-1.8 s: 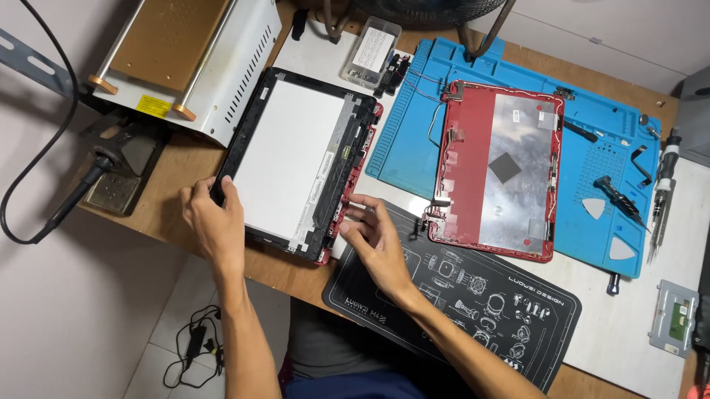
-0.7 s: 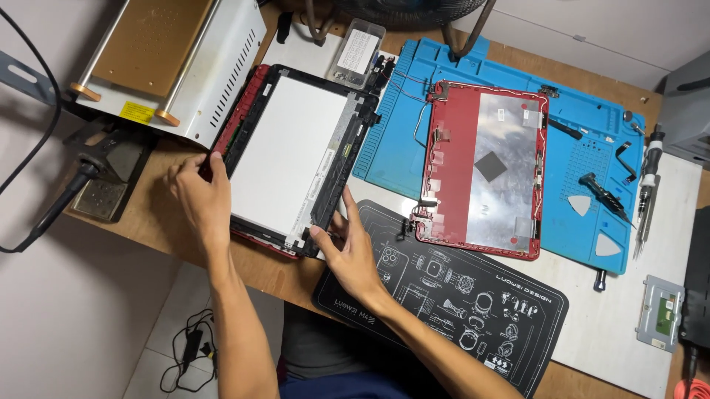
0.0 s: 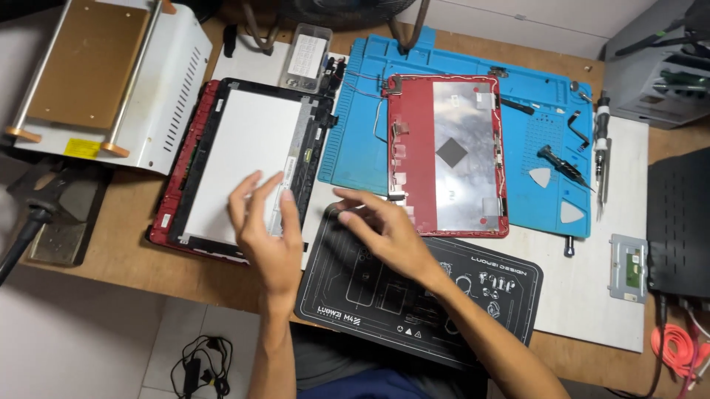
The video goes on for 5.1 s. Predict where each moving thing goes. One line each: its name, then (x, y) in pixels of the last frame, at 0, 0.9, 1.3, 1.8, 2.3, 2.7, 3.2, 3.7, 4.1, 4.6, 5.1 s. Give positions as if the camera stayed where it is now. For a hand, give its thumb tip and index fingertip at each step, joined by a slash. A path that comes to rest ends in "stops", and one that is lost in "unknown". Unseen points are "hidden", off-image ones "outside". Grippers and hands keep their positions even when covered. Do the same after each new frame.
red laptop lid with foil lining: (446, 155) (450, 158) (438, 157) (427, 156) (430, 153) stops
black precision screwdriver: (564, 167) (564, 167) (564, 167) (572, 157) (575, 154) (567, 155) (550, 180) (539, 182) (532, 187) stops
left hand: (287, 193)/(282, 174) (430, 169)/(423, 151) (431, 199)/(405, 170) (441, 201)/(408, 184) (443, 211)/(430, 194) (448, 230)/(424, 204) (509, 157)/(520, 156) (504, 159)/(514, 154) (519, 189)/(537, 183) (528, 202)/(529, 184) (517, 188)/(535, 180)
right hand: (340, 218)/(333, 190) (498, 169)/(502, 152) (570, 166)/(582, 147) (569, 162)/(574, 151) (576, 155)/(579, 143) (563, 157)/(578, 147) (541, 185)/(580, 168) (526, 187)/(562, 171) (544, 189)/(560, 181) stops

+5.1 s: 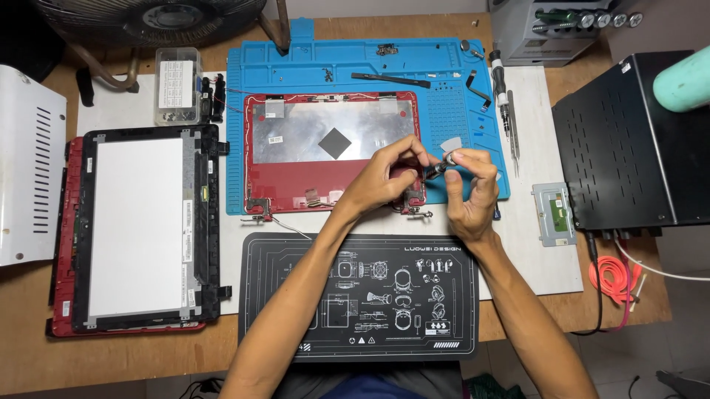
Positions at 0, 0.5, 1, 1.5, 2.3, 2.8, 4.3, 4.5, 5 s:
left hand: (421, 174)/(435, 163) (420, 174)/(437, 153) (414, 174)/(434, 152) (414, 165)/(433, 148) (403, 151)/(421, 145) stops
right hand: (453, 169)/(456, 157) (432, 172)/(452, 153) (433, 170)/(452, 152) (432, 167)/(451, 145) (429, 172)/(456, 149) (430, 171)/(456, 146) (428, 175)/(454, 149) (428, 172)/(454, 144) (432, 172)/(458, 140)

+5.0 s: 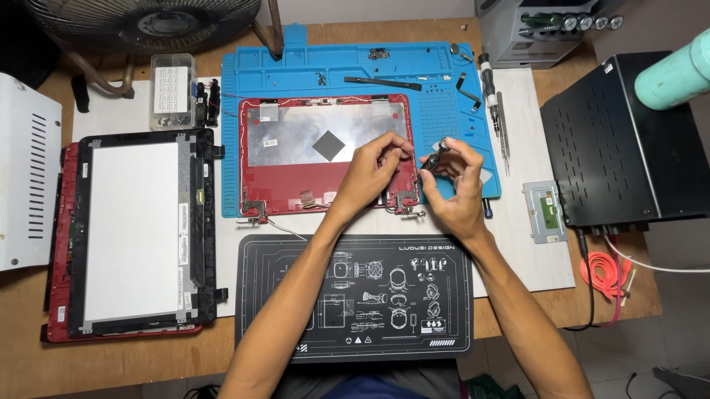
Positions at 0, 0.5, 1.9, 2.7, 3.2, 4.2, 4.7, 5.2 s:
black precision screwdriver: (434, 160) (475, 149) (452, 101) (494, 104) (471, 142) (460, 154) (431, 168) (425, 177)
left hand: (398, 150)/(412, 148) (397, 152)/(411, 150) (397, 154)/(410, 153) (433, 223)/(429, 169) (423, 211)/(420, 175) (413, 168)/(401, 167) (405, 158)/(404, 160) (407, 161)/(408, 159)
right hand: (424, 172)/(449, 140) (457, 153)/(471, 139) (452, 102)/(442, 97) (480, 107)/(484, 95) (457, 145)/(462, 131) (442, 159)/(450, 148) (414, 176)/(417, 163) (407, 183)/(426, 176)

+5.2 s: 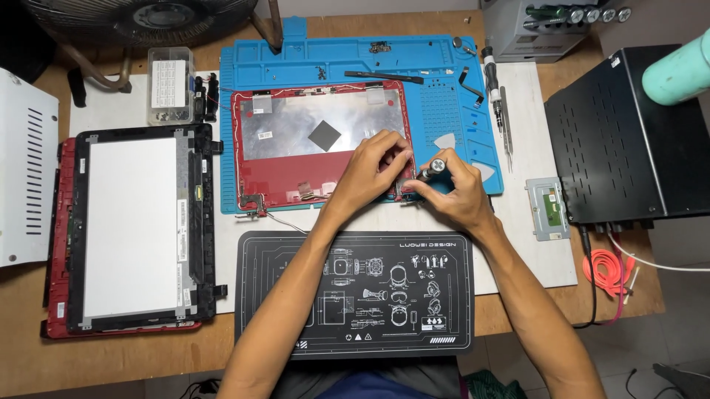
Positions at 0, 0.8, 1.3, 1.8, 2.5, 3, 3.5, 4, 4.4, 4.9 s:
left hand: (410, 157)/(411, 154) (412, 174)/(414, 170) (405, 181)/(408, 180) (401, 178)/(410, 179) (397, 179)/(410, 180) stops
right hand: (410, 179)/(429, 172) (411, 181)/(422, 174) (419, 172)/(446, 132) (431, 169)/(442, 169) (434, 169)/(440, 171) (432, 168)/(438, 168) (431, 171)/(439, 168) (429, 169)/(440, 163) (423, 171)/(435, 148) (424, 168)/(436, 144)

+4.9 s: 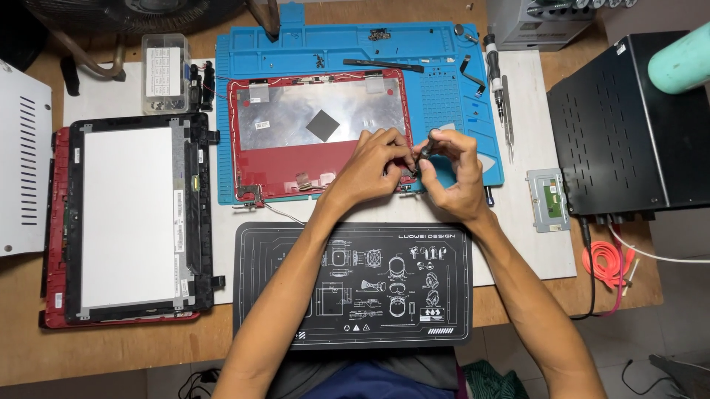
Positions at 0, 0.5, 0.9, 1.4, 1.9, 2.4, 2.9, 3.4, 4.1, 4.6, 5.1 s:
black precision screwdriver: (425, 153) (423, 154) (424, 152) (426, 150) (472, 131) (495, 95) (477, 78) (455, 96) (443, 146) (418, 162) (417, 164)
left hand: (394, 171)/(408, 172) (393, 171)/(408, 171) (394, 170)/(410, 168) (394, 170)/(407, 172) (394, 170)/(411, 173) (394, 170)/(411, 172) (390, 165)/(412, 171) (390, 166)/(411, 171) (390, 158)/(413, 160) (391, 151)/(414, 154) (390, 150)/(413, 153)
right hand: (423, 159)/(435, 134) (417, 165)/(432, 142) (419, 162)/(430, 135) (421, 161)/(438, 126) (463, 137)/(475, 117) (489, 97)/(495, 89) (474, 81)/(476, 72) (461, 92)/(450, 88) (434, 154)/(471, 122) (409, 172)/(432, 151) (407, 174)/(428, 153)

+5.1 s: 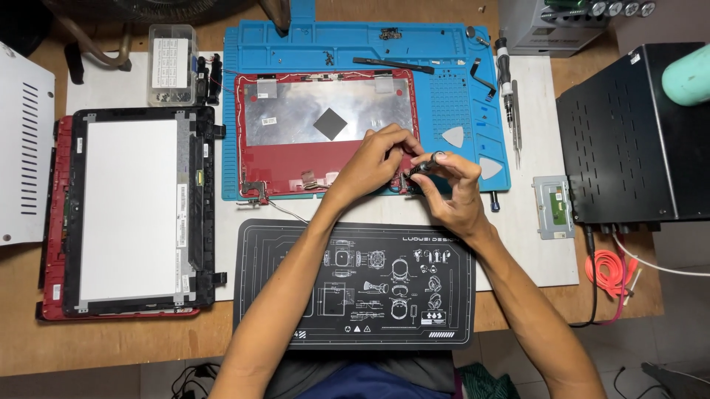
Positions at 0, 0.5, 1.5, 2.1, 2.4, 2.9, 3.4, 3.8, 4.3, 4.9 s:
right hand: (415, 176)/(438, 156) (409, 180)/(431, 164) (415, 176)/(433, 158) (417, 174)/(435, 155) (420, 174)/(434, 155) (412, 180)/(430, 164) stops

